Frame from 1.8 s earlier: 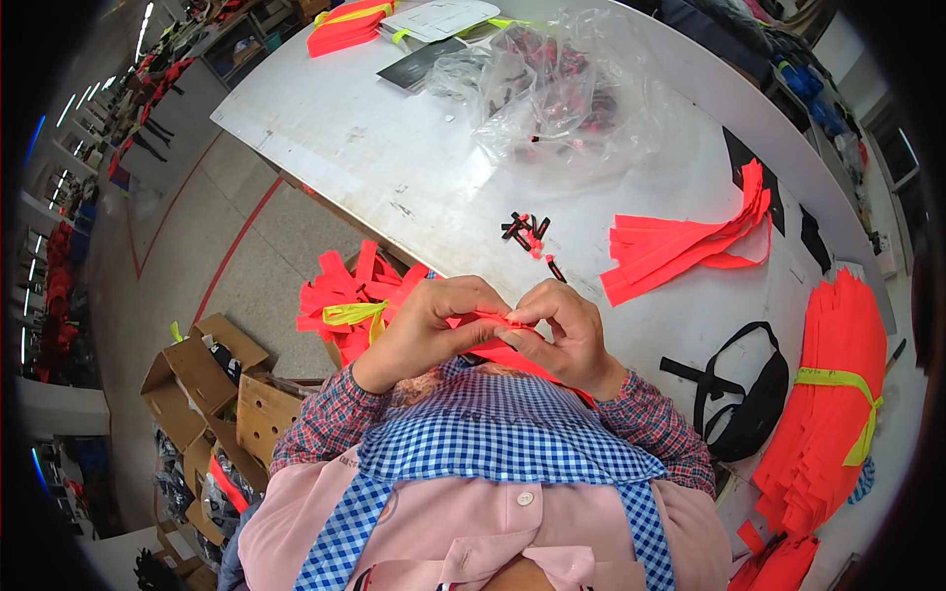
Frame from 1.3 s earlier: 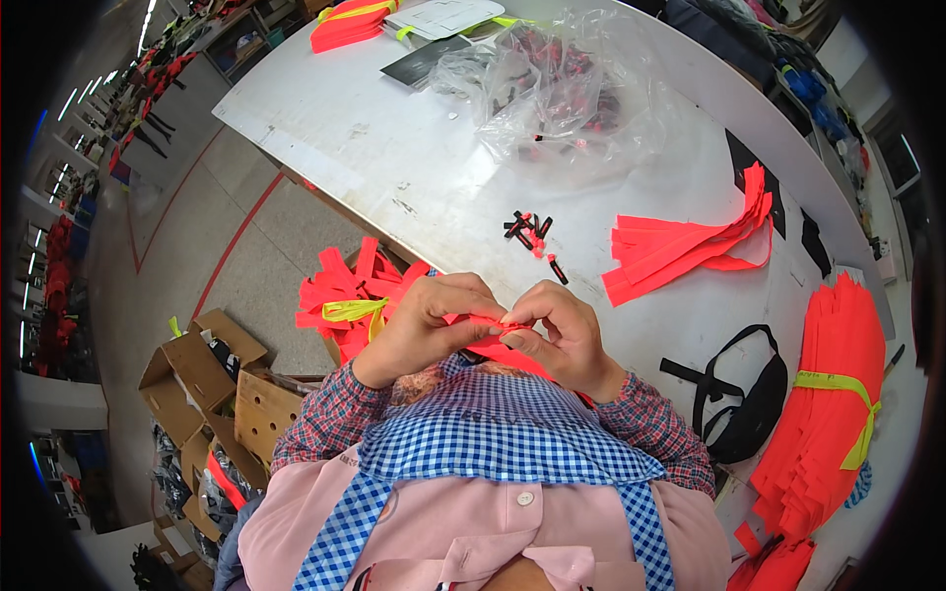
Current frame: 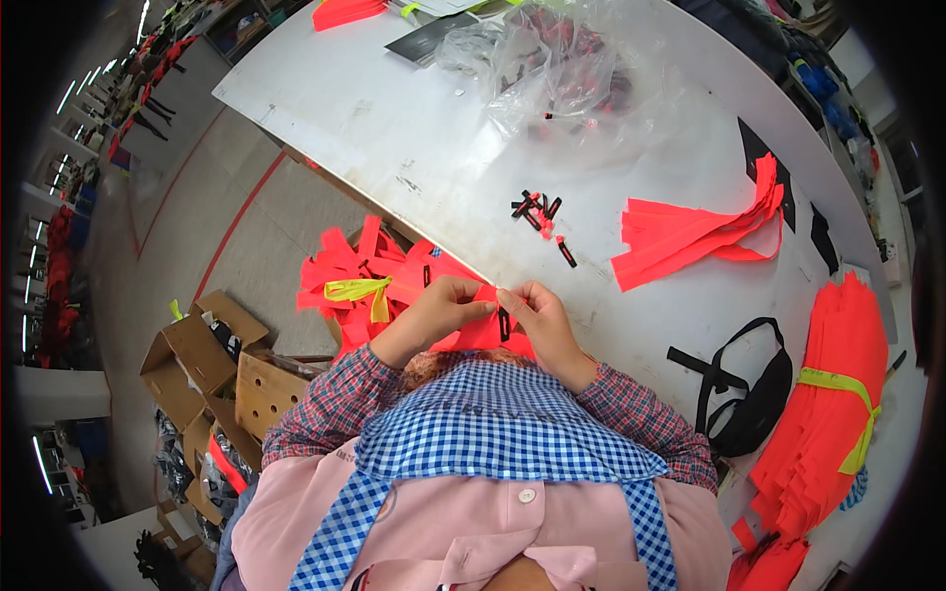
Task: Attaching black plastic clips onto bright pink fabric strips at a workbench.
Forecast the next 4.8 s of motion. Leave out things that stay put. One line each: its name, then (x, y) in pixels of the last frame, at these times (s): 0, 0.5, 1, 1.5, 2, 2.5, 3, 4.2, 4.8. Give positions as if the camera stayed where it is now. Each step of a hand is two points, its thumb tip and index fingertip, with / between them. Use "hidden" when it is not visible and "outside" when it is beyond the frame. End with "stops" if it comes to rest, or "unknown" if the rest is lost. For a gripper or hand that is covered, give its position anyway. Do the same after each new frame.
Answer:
bright pink fabric strip: (482, 325) (492, 335) (496, 333) (499, 320) (498, 315) (491, 314) (461, 182) (494, 305) (495, 304)
black plastic clip: (504, 324) (508, 327) (510, 324) (513, 308) (509, 301) (525, 297) hidden hidden hidden
left hand: (497, 307)/(496, 310) (504, 310)/(505, 313) (505, 302)/(508, 302) (505, 279)/(514, 272) (510, 264)/(515, 263) (516, 270)/(510, 273) (455, 265)/(456, 233) (499, 272)/(502, 244) (494, 286)/(502, 269)
right hand: (505, 295)/(504, 306) (514, 318)/(504, 316) (518, 313)/(506, 300) (514, 288)/(511, 281) (512, 280)/(513, 282) (524, 262)/(519, 266) (536, 270)/(498, 229) (512, 267)/(513, 263) (510, 263)/(505, 279)

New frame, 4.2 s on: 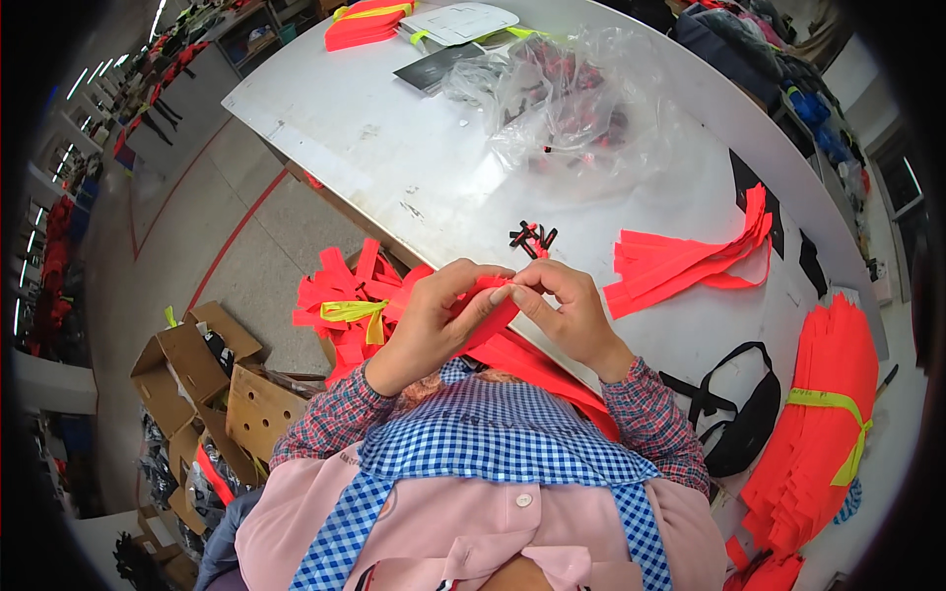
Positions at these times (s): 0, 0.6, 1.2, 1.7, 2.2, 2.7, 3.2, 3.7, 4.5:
bright pink fabric strip: (495, 328) (495, 328) (468, 294) (507, 323) (510, 322) (493, 326) (492, 336) (494, 335) (475, 340)
black plastic clip: (563, 282) (563, 282) (560, 285) (545, 326) (544, 325) (510, 316) (510, 338) (515, 339) (490, 342)
left hand: (502, 297)/(505, 271) (495, 311)/(504, 295) (462, 292)/(472, 268) (509, 310)/(520, 285) (511, 313)/(523, 288) (501, 290)/(510, 276) (503, 309)/(523, 286) (501, 313)/(521, 290) (490, 312)/(510, 293)
right hand: (514, 292)/(515, 289) (510, 290)/(505, 304) (558, 270)/(560, 270) (561, 286)/(538, 282) (537, 300)/(533, 292) (534, 305)/(526, 296) (528, 308)/(519, 305) (525, 306)/(517, 305) (507, 317)/(500, 316)

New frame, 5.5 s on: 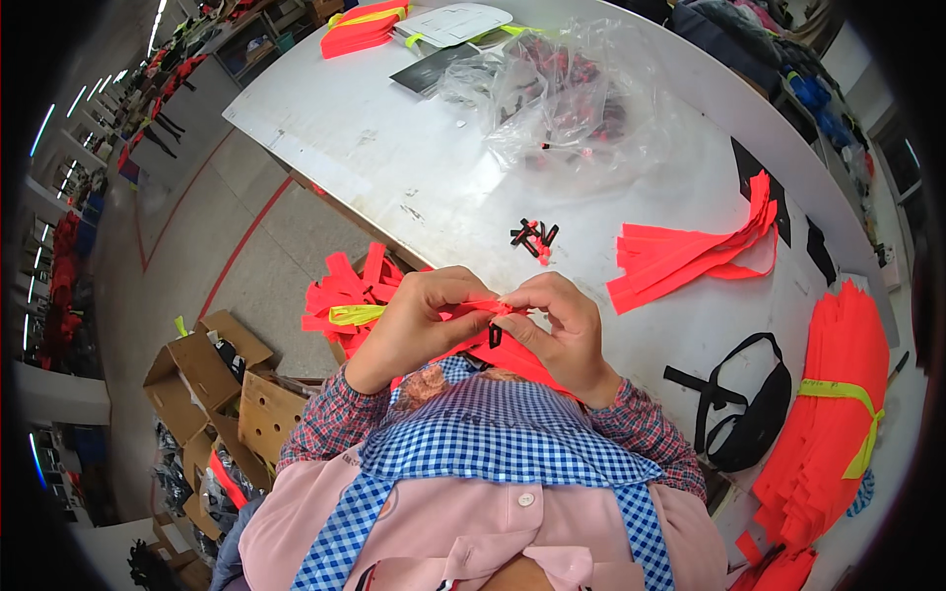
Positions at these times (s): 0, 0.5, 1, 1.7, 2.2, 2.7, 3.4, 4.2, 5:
bright pink fabric strip: (500, 343) (492, 347) (490, 348) (487, 350) (495, 330) (526, 299) (548, 374) (569, 379) (569, 379)
black plastic clip: (495, 334) hidden hidden (505, 357) (505, 333) (517, 345) (447, 361) hidden hidden
left hand: (489, 323)/(503, 297) (489, 334)/(504, 320) (495, 335)/(506, 326) (496, 326)/(502, 318) (495, 308)/(503, 296) (518, 322)/(524, 314) (457, 344)/(457, 334) (525, 362)/(541, 341) (546, 360)/(563, 336)
right hand: (502, 323)/(506, 301) (494, 340)/(507, 321) (499, 345)/(512, 329) (495, 331)/(508, 317) (508, 305)/(512, 292) (569, 263)/(556, 267) (671, 414)/(684, 406) (647, 283)/(640, 272) (638, 294)/(641, 283)

